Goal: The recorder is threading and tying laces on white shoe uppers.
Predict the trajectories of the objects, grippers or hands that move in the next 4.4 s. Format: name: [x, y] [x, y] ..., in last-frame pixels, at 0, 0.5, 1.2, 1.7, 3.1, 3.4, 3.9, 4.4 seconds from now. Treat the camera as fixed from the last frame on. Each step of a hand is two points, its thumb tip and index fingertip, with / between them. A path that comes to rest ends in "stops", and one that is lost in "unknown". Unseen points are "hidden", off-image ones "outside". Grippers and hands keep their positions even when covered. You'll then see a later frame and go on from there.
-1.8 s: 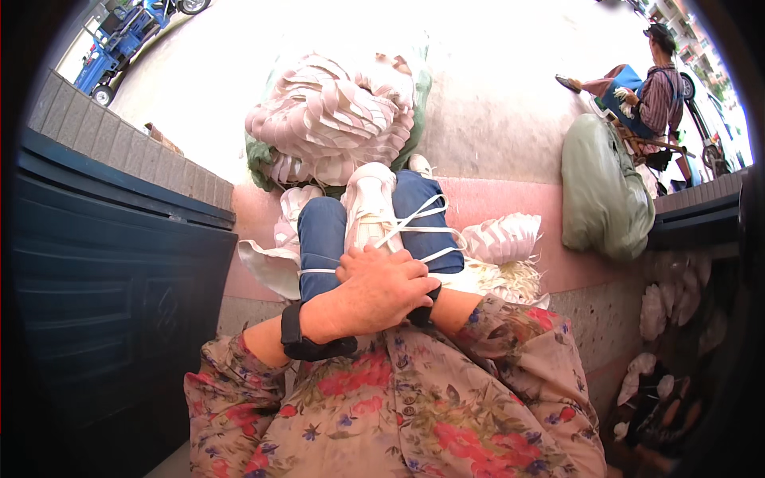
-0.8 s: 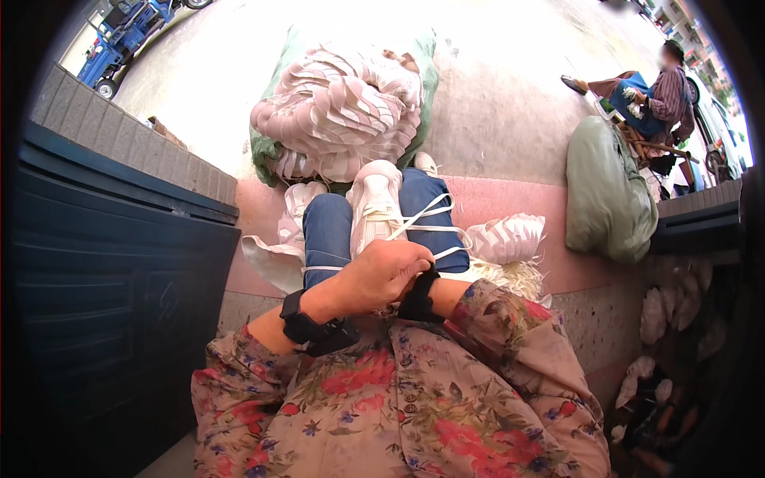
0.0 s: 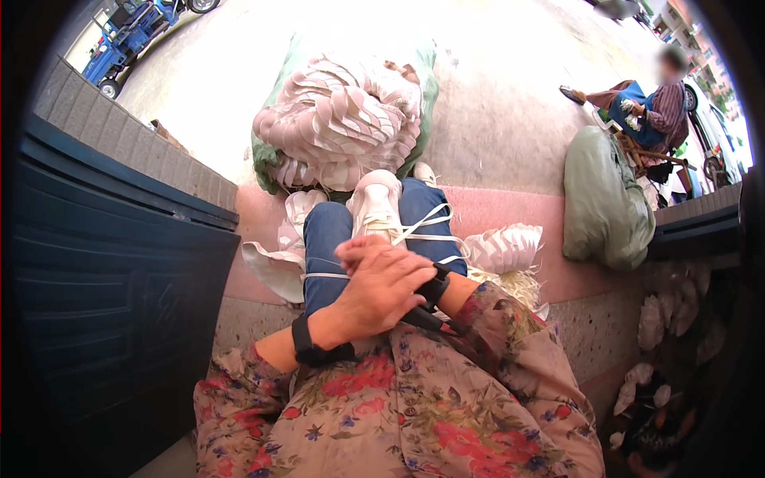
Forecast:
white shoe upper: [377, 213] [377, 213] [377, 213] [377, 213] [377, 213] [377, 213] [378, 215] [378, 232]
left hand: [415, 295]/[429, 271] [430, 278]/[434, 281] [418, 288]/[428, 283] [422, 301]/[432, 285] [420, 303]/[431, 281] [333, 257]/[333, 250] [390, 259]/[388, 249] [378, 226]/[385, 216]
right hand: [340, 251]/[340, 256] [389, 177]/[390, 171] [358, 221]/[359, 215] [362, 251]/[361, 243] [328, 276]/[329, 275] [415, 239]/[412, 233] [419, 253]/[418, 235] [433, 220]/[425, 222]

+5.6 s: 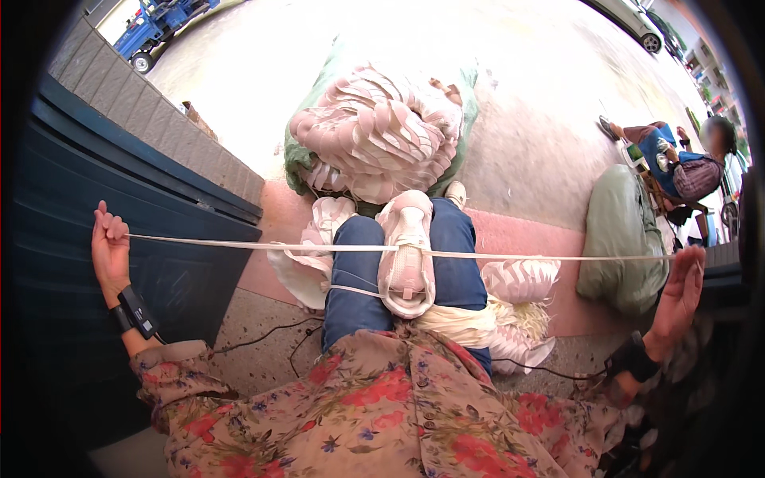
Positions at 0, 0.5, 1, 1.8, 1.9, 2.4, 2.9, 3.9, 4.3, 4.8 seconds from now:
white shoe upper: [406, 252] [406, 252] [406, 252] [406, 252] [406, 252] [406, 252] [408, 253] [410, 253] [410, 272] [414, 259]
white shoelace: [406, 249] [447, 274] [467, 272] [413, 260] [410, 256] [410, 252] [409, 250] [411, 250] [442, 245] [443, 225]
left hand: [96, 211]/[104, 199] [411, 203]/[416, 195] [470, 212]/[464, 202] [139, 154]/[146, 156] [146, 176]/[150, 179] [375, 264]/[380, 257] [384, 260]/[384, 257] [397, 268]/[391, 262] [430, 240]/[431, 223] [437, 218]/[429, 203]
right hand: [693, 270]/[696, 248] [532, 210]/[515, 192] [473, 209]/[454, 191] [680, 247]/[678, 241] [673, 264]/[671, 259] [441, 286]/[437, 281] [435, 263]/[436, 259] [426, 270]/[434, 263] [432, 266]/[426, 254] [431, 263]/[430, 259]

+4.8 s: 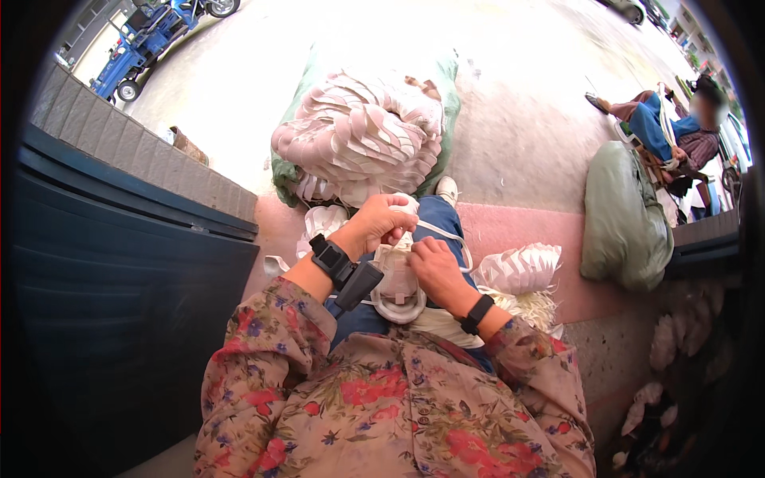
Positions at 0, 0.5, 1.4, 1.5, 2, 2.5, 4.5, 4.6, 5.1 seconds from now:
white shoelace: [418, 227] [424, 260] [390, 249] [387, 250] [404, 264] [402, 261] [391, 253] stops
left hand: [416, 219]/[408, 204] [403, 220]/[406, 206] [367, 246]/[376, 238] [363, 245]/[372, 236] [393, 255]/[396, 254] [385, 263]/[380, 271] [386, 268]/[387, 268] [389, 269]/[387, 268] [394, 266]/[395, 262]

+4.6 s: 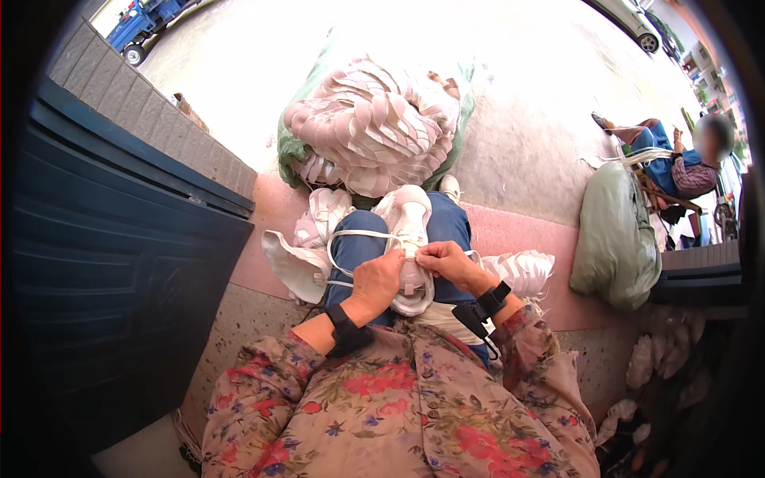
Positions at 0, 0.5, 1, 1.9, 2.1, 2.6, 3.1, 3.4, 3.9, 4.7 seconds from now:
left hand: [403, 259]/[400, 259] [406, 257]/[406, 254] [408, 249]/[407, 251] [404, 257]/[402, 260] [403, 258]/[403, 262] [406, 253]/[407, 257] [418, 254]/[411, 250] [419, 249]/[408, 247] [417, 246]/[410, 250] [328, 197]/[337, 198]
right hand: [417, 257]/[413, 264] [423, 253]/[426, 246] [417, 249]/[419, 240] [429, 248]/[423, 250] [431, 247]/[422, 250] [433, 245]/[424, 249] [422, 244]/[414, 249] [427, 209]/[426, 190] [426, 259]/[426, 255] [517, 262]/[512, 260]

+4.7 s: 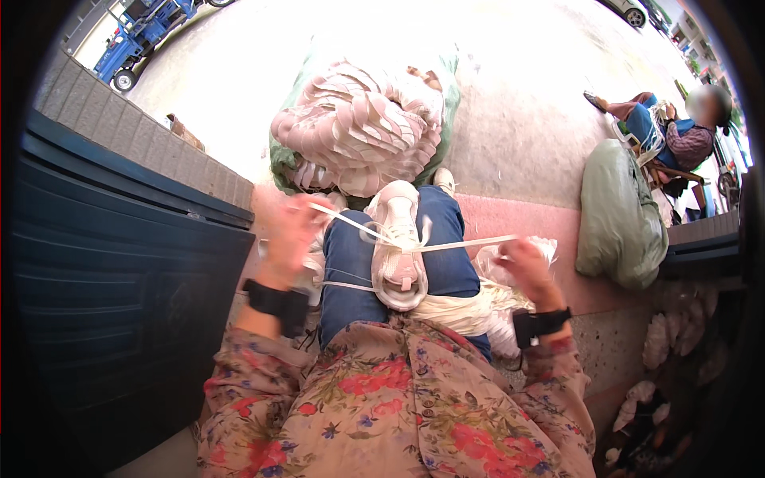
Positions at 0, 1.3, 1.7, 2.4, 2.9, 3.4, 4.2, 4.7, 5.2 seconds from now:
left hand: [310, 201]/[319, 201] [344, 257]/[348, 257] [383, 248]/[379, 241] [356, 254]/[358, 246] [369, 261]/[369, 261] [375, 263]/[375, 258] [379, 272]/[376, 259] [377, 268]/[377, 256] [369, 254]/[378, 244]
right hand: [510, 249]/[505, 247] [421, 262]/[423, 259] [425, 244]/[426, 239] [423, 256]/[423, 252] [421, 280]/[423, 278] [442, 254]/[444, 252] [427, 257]/[431, 257] [418, 264]/[427, 264] [428, 262]/[427, 255]

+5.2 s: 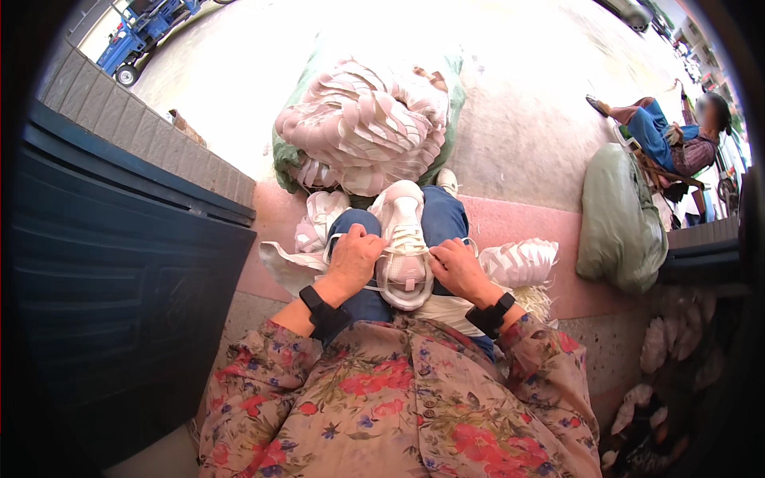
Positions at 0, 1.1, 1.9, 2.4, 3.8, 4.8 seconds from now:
white shoe upper: [404, 245] [406, 245] [402, 241] [402, 237] [405, 262] [403, 250]
white shoelace: [405, 249] [410, 252] [393, 248] [391, 240] [485, 252] [426, 230]
left hand: [375, 253]/[384, 243] [378, 257]/[379, 253] [381, 253]/[380, 251] [378, 250]/[378, 248] [425, 247]/[422, 240] [421, 222]/[425, 233]
right hand: [434, 262]/[433, 255] [688, 228]/[678, 206] [396, 261]/[399, 258] [390, 256]/[394, 254] [525, 254]/[502, 260] [585, 136]/[565, 141]

